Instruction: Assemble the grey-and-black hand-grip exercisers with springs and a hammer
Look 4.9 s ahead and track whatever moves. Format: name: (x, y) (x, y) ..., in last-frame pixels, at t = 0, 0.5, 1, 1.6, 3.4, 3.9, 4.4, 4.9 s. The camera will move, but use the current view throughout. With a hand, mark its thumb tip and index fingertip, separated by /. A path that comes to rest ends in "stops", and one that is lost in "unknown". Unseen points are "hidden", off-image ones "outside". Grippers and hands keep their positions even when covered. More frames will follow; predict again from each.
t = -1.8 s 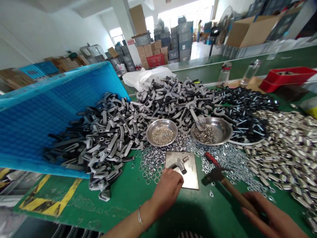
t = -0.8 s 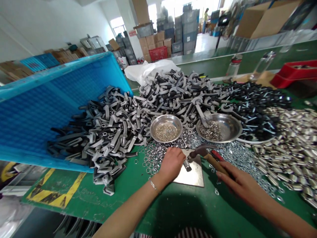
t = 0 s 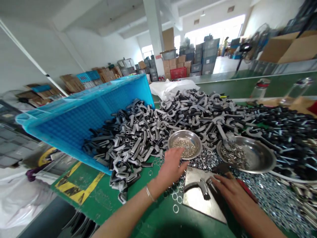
wooden-handled claw hammer: (235, 184) (256, 211) stops
short grey-black grip handle with spring: (199, 186) (200, 184) (207, 189) (200, 221) hidden (208, 194) stops
hooked grey-black grip handle: hidden hidden (163, 133) (203, 231) (214, 232) (199, 195) stops
left hand: (188, 163)/(186, 149) (173, 126)/(175, 126) (160, 132)/(165, 130) (197, 224)/(195, 216) unknown
right hand: (229, 194)/(213, 180) (215, 188)/(211, 184) (220, 186)/(216, 184) (203, 209)/(199, 202) (212, 228)/(207, 229) (240, 155)/(242, 159) (244, 149)/(243, 151) (235, 223)/(247, 234)

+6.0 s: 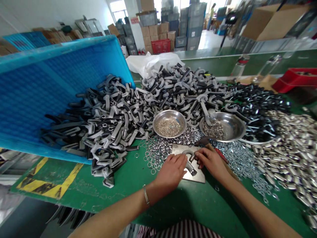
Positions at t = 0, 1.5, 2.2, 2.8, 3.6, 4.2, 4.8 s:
wooden-handled claw hammer: (225, 165) (224, 176) (229, 196) stops
red-handled screwdriver: (221, 155) (221, 155) (223, 147) (196, 144) (190, 136) (200, 145) hidden
short grey-black grip handle with spring: (189, 167) (188, 166) (180, 162) (180, 160) (180, 161) (180, 169) (180, 169)
hooked grey-black grip handle: (186, 157) (186, 157) (191, 166) stops
left hand: (188, 170)/(189, 159) (187, 169)/(183, 149) (186, 170)/(181, 157) (186, 169)/(181, 158) (187, 170)/(181, 158) (175, 139)/(174, 138) (165, 125)/(166, 126)
right hand: (197, 152)/(197, 158) (217, 174)/(213, 179) (221, 154)/(224, 152) (189, 144)/(190, 146) (185, 136)/(186, 145) (201, 143)/(206, 141) (173, 129)/(174, 129)

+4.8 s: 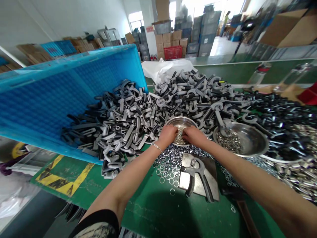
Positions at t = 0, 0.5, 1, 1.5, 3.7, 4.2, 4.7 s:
left hand: (177, 132)/(177, 133) (188, 168)/(189, 169) (197, 170)/(194, 171) (191, 180)/(198, 171) unknown
right hand: (184, 137)/(185, 137) (181, 138)/(181, 133) (180, 139)/(180, 134) (200, 158)/(200, 159) (221, 182)/(207, 170) unknown

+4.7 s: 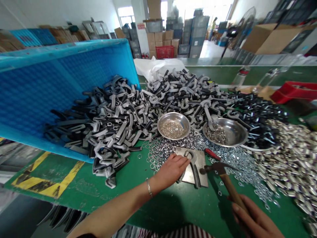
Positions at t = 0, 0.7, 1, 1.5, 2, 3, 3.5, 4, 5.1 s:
wooden-handled claw hammer: (232, 190) (226, 197) (230, 184) (223, 169) (228, 170) (232, 176) (234, 180) stops
red-handled screwdriver: (213, 155) (213, 155) (213, 155) (213, 155) (213, 155) (213, 155) (211, 153) (207, 152) (221, 146)
left hand: (185, 168)/(191, 161) (187, 165)/(190, 162) (186, 155)/(186, 155) (187, 149)/(187, 152) (189, 151)/(188, 152) (180, 149)/(181, 147) (168, 128)/(168, 129) (179, 137)/(178, 138) (183, 168)/(184, 169)
right hand: (234, 204)/(231, 195) (228, 209)/(222, 205) (230, 196)/(221, 185) (222, 178)/(216, 179) (224, 181)/(220, 186) unknown

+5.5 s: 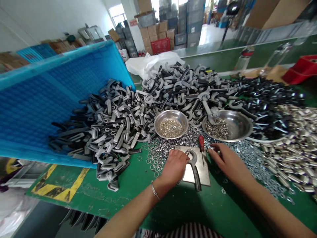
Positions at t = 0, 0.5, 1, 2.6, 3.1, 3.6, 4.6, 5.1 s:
wooden-handled claw hammer: (225, 165) (240, 188) (248, 189) hidden (249, 204) stops
short grey-black grip handle with spring: (186, 163) (185, 168) (184, 174) (136, 182) (133, 184) stops
hooked grey-black grip handle: (195, 169) (195, 169) (195, 168) (145, 181) (143, 179) stops
short grey-black grip handle: hidden hidden hidden hidden (142, 142) (181, 167) (219, 157) (175, 165)
silver coil spring: hidden hidden hidden hidden hidden (270, 160) (245, 154) (194, 174)
left hand: (189, 160)/(188, 161) (190, 167)/(190, 164) (184, 171)/(192, 162) (136, 196)/(137, 188) (137, 148)/(142, 147) (175, 169)/(178, 166) (213, 155)/(215, 153) (189, 176)/(186, 172)
right hand: (209, 150)/(211, 148) (245, 202)/(244, 192) (251, 201)/(241, 189) unknown

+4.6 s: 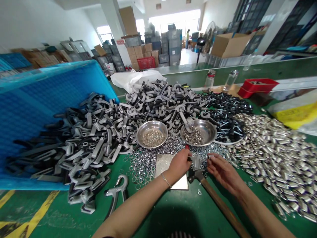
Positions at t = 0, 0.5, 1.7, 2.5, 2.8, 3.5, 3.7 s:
short grey-black grip handle: (194, 161) (153, 173) (156, 200) (159, 182) (170, 192) (148, 171) (156, 176)
silver coil spring: (211, 156) (169, 179) (171, 189) (168, 179) (168, 178) (144, 169) (151, 168)
left hand: (189, 159)/(191, 158) (165, 182)/(164, 179) (168, 196)/(172, 191) (157, 189)/(159, 178) (169, 198)/(170, 181) (151, 167)/(153, 173) (156, 168)/(159, 169)
right hand: (212, 157)/(210, 156) (167, 180)/(170, 182) (171, 185)/(175, 189) (165, 181)/(170, 178) (165, 182)/(167, 181) (165, 165)/(164, 167) (163, 173)/(160, 175)

